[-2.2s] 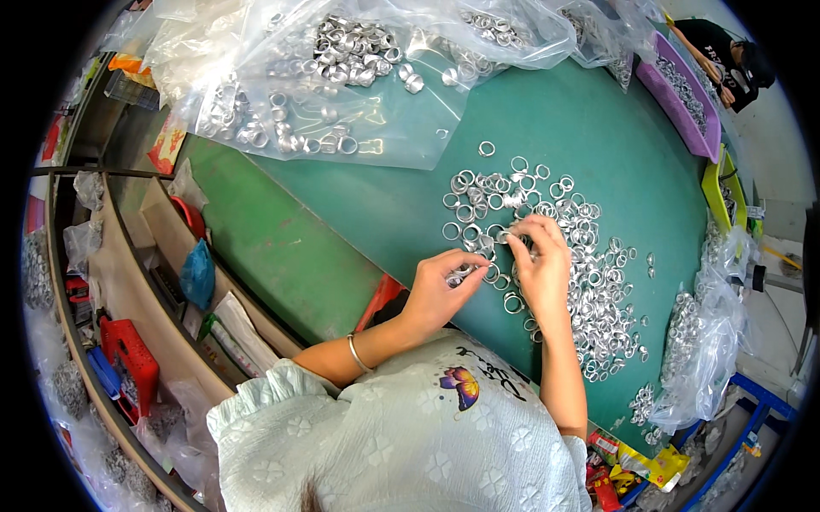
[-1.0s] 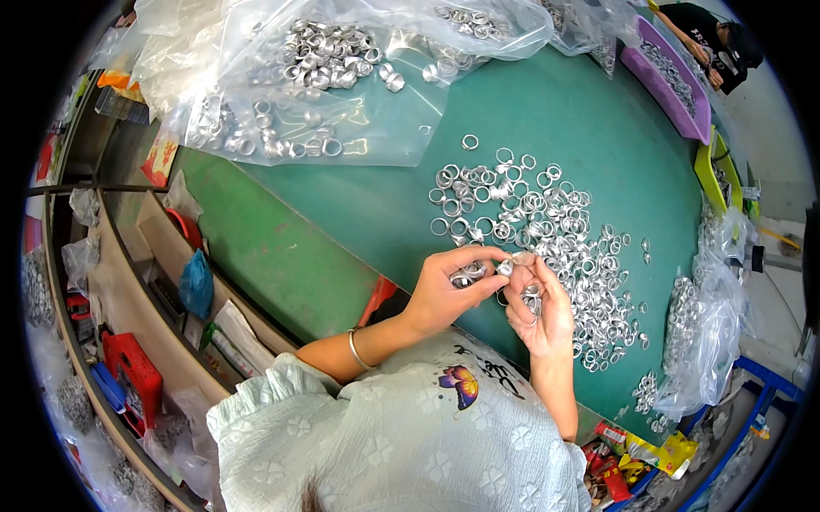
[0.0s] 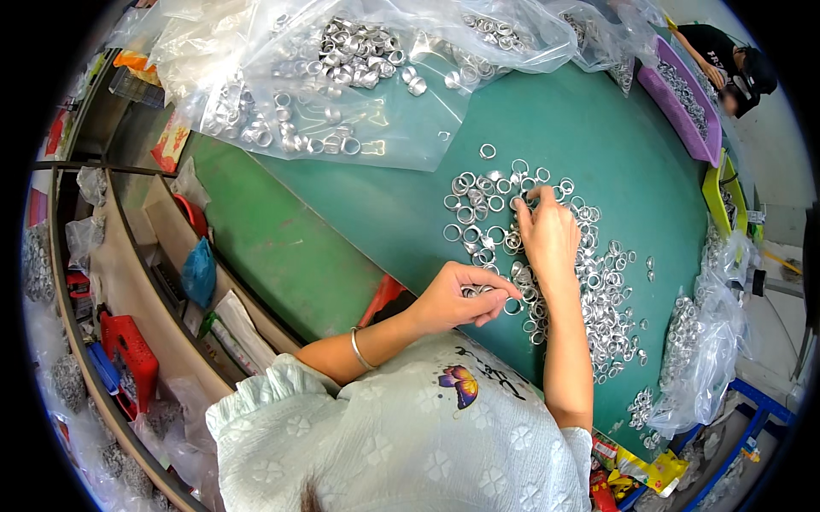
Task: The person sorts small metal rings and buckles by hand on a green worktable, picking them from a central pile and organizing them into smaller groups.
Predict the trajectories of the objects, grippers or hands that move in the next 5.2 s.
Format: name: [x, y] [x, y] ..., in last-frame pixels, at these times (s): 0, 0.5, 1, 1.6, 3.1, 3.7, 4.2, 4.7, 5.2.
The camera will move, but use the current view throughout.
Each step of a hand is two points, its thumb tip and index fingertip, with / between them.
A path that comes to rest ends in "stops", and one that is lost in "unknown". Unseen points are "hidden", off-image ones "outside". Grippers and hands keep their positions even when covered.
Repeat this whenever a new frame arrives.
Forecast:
handful of silver rings: [475, 292] [468, 270] [479, 279] [481, 294] [476, 288] [460, 278] [456, 265] [445, 280] [467, 251]
small bunch of silver rings: [547, 262] [535, 240] [524, 276] [526, 299] [541, 271] [529, 253] [518, 239] [513, 238] [506, 238]
left hand: [504, 294]/[520, 295] [494, 269]/[504, 259] [514, 294]/[519, 252] [513, 309]/[523, 273] [488, 268]/[505, 266] [468, 249]/[483, 249] [469, 241]/[478, 234] [459, 246]/[470, 233] [495, 251]/[500, 223]
right hand: [521, 202]/[534, 205] [538, 240]/[523, 237] [528, 276]/[512, 266] [529, 294]/[518, 284] [543, 267]/[548, 265] [498, 161]/[512, 160] [526, 236]/[530, 232] [485, 180]/[495, 180] [508, 233]/[502, 237]

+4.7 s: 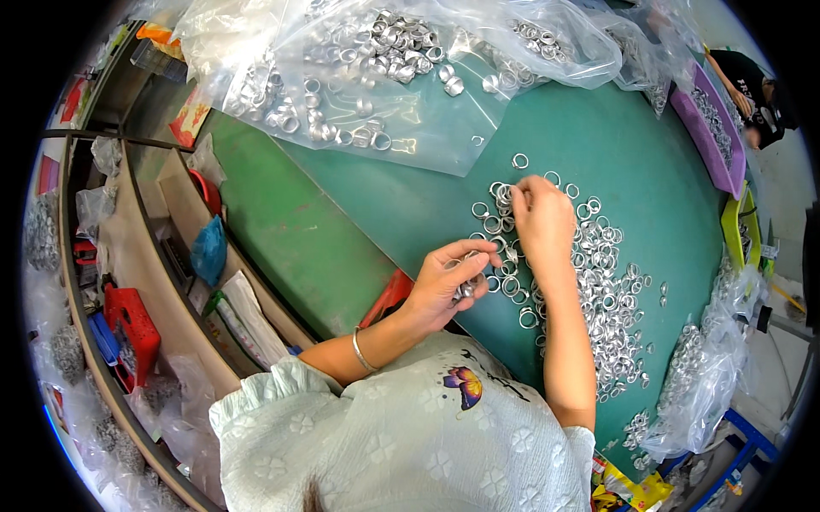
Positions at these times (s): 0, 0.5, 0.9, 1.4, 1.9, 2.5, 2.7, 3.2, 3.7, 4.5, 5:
handful of silver rings: [465, 288] [490, 262] [466, 259] [471, 267] [474, 271] [493, 274] [496, 277] [497, 284] [498, 284] [498, 290] [505, 300]
small bunch of silver rings: [535, 252] [530, 252] [543, 259] [560, 268] [529, 242] [541, 273] [545, 277] [547, 291] [547, 294] [557, 308] [548, 313]
left hand: [483, 256]/[494, 243] [518, 265]/[526, 236] [495, 259]/[502, 243] [499, 267]/[505, 248] [502, 272]/[506, 254] [519, 278]/[526, 269] [523, 283]/[531, 267] [528, 292]/[531, 273] [528, 290]/[532, 276] [526, 297]/[535, 274] [528, 306]/[542, 281]
right hand: [513, 190]/[523, 191] [532, 247]/[526, 250] [563, 246]/[565, 244] [538, 250]/[546, 237] [526, 246]/[529, 235] [547, 273]/[535, 266] [550, 281]/[538, 272] [545, 287]/[538, 275] [546, 286]/[544, 270] [583, 278]/[549, 270] [565, 282]/[535, 279]

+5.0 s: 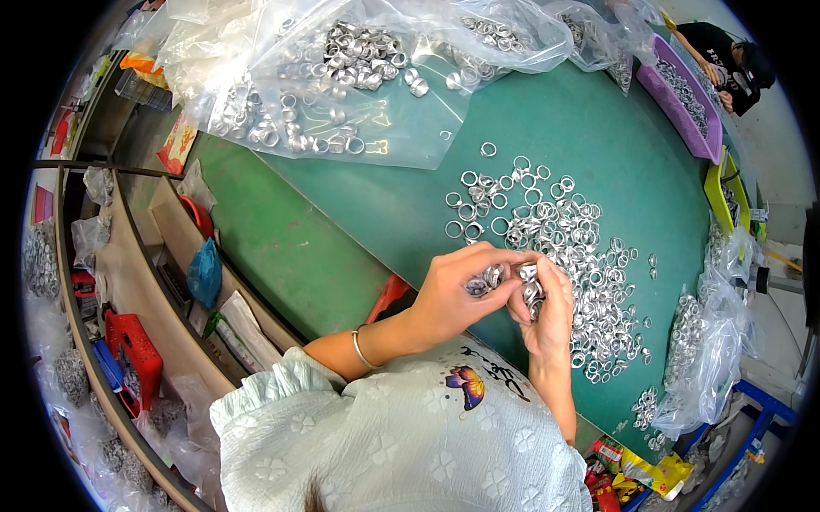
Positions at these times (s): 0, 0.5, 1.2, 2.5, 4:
small bunch of silver rings: [530, 289] [529, 297] [545, 311] [613, 313] hidden
left hand: [509, 284]/[519, 257] [517, 295]/[529, 257] [496, 240]/[513, 254] [499, 17]/[491, 3] [465, 270]/[471, 244]
right hand: [544, 257]/[513, 258] [542, 269]/[513, 257] [558, 277]/[548, 281] [634, 306]/[627, 293] [734, 254]/[734, 255]

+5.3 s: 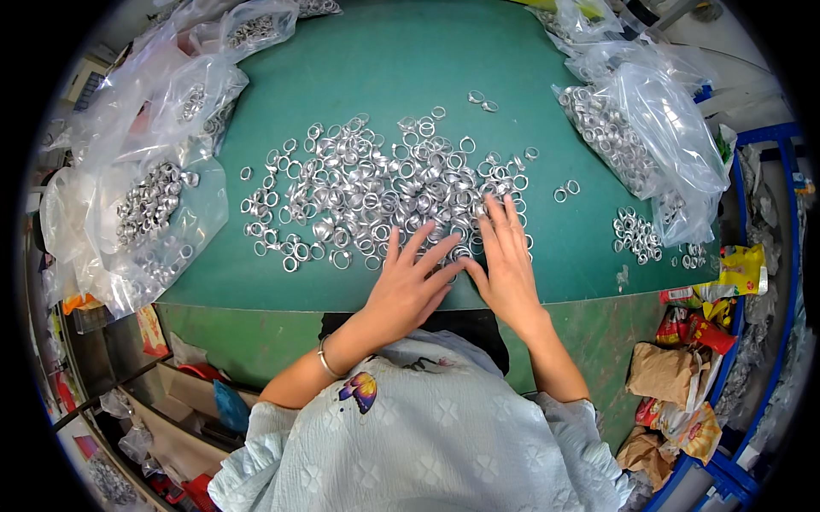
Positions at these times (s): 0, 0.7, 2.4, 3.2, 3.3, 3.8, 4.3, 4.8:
silver ring: hidden hidden [488, 223] [455, 265] [450, 272] [459, 267] [458, 221] [450, 259]
left hand: [443, 287]/[463, 267] [423, 254]/[440, 230] [425, 300]/[425, 280] [441, 295]/[440, 251] [441, 296]/[442, 254] [414, 268]/[419, 265] [426, 301]/[427, 290] [441, 372]/[461, 364]
right hand: [470, 260]/[480, 219] [570, 205]/[572, 199] [479, 254]/[481, 230] [466, 260]/[447, 255] [459, 265]/[439, 259] [466, 262]/[446, 257] [464, 223]/[455, 218] [461, 265]/[456, 258]

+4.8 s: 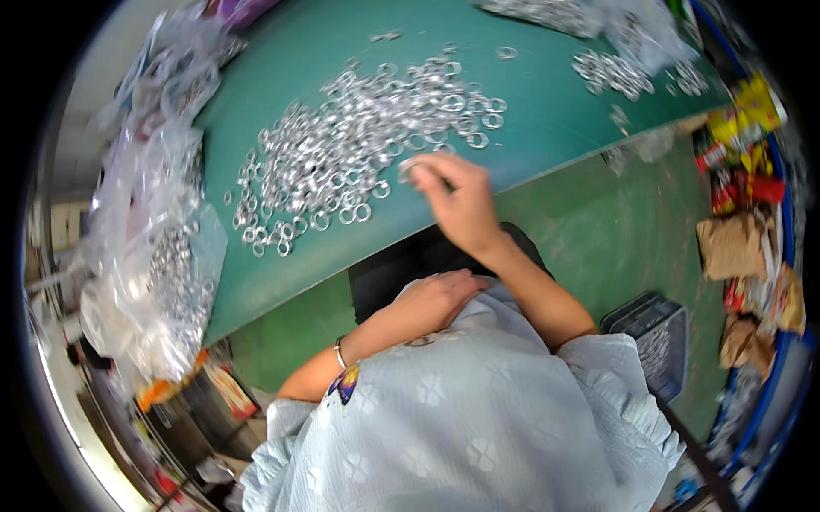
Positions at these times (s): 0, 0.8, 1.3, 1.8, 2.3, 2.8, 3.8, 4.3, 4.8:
few silver rings: hidden hidden hidden hidden [367, 242] [364, 267] hidden hidden [378, 245]
left hand: [470, 300]/[488, 284] [450, 294]/[479, 285] [361, 240]/[369, 222] [377, 221]/[353, 202] [401, 230]/[389, 201] [357, 242]/[380, 251] [372, 220]/[357, 203] [356, 226]/[339, 208] [392, 236]/[401, 213]
right hand: [422, 169]/[416, 166] [410, 157]/[405, 154] [476, 133]/[474, 121] [400, 152]/[404, 151] [411, 203]/[393, 216] [395, 172]/[391, 155] [418, 164]/[403, 156] [387, 201]/[375, 174] [401, 231]/[381, 212]

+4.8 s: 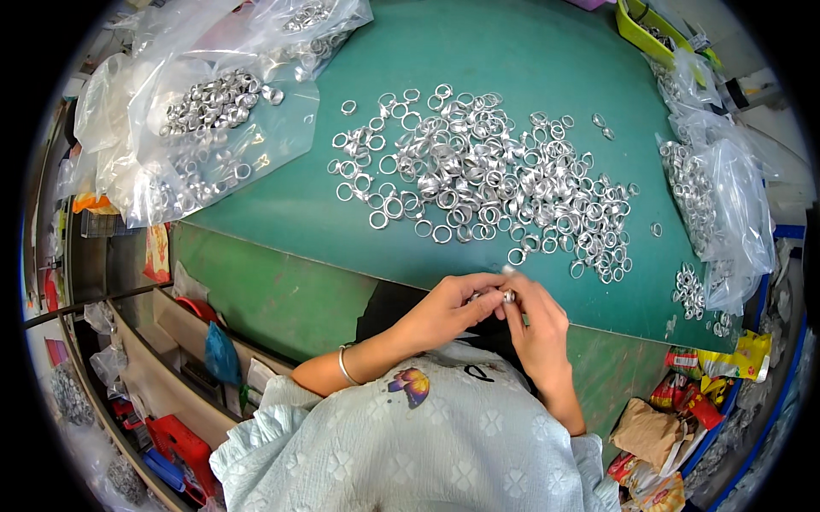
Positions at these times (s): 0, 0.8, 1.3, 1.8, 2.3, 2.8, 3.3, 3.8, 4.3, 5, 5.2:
few silver rings: [479, 296] [431, 286] [453, 283] [401, 309] [362, 284] [383, 272] [392, 272] [402, 273] [412, 273] [367, 270] hidden
left hand: [505, 304]/[516, 284] [457, 287]/[462, 262] [470, 299]/[477, 265] [416, 281]/[422, 298] [375, 255]/[387, 238] [400, 252]/[414, 233] [397, 253]/[407, 226] [406, 241]/[413, 212] [447, 270]/[449, 231] [369, 236]/[389, 229] [375, 245]/[387, 221]
right hand: [506, 299]/[510, 276] [474, 241]/[480, 228] [504, 259]/[482, 268] [490, 248]/[478, 239] [446, 221]/[449, 208] [486, 215]/[474, 222] [502, 214]/[506, 207] [474, 203]/[474, 208] [464, 232]/[449, 247] [403, 155]/[404, 129] [445, 190]/[430, 162]

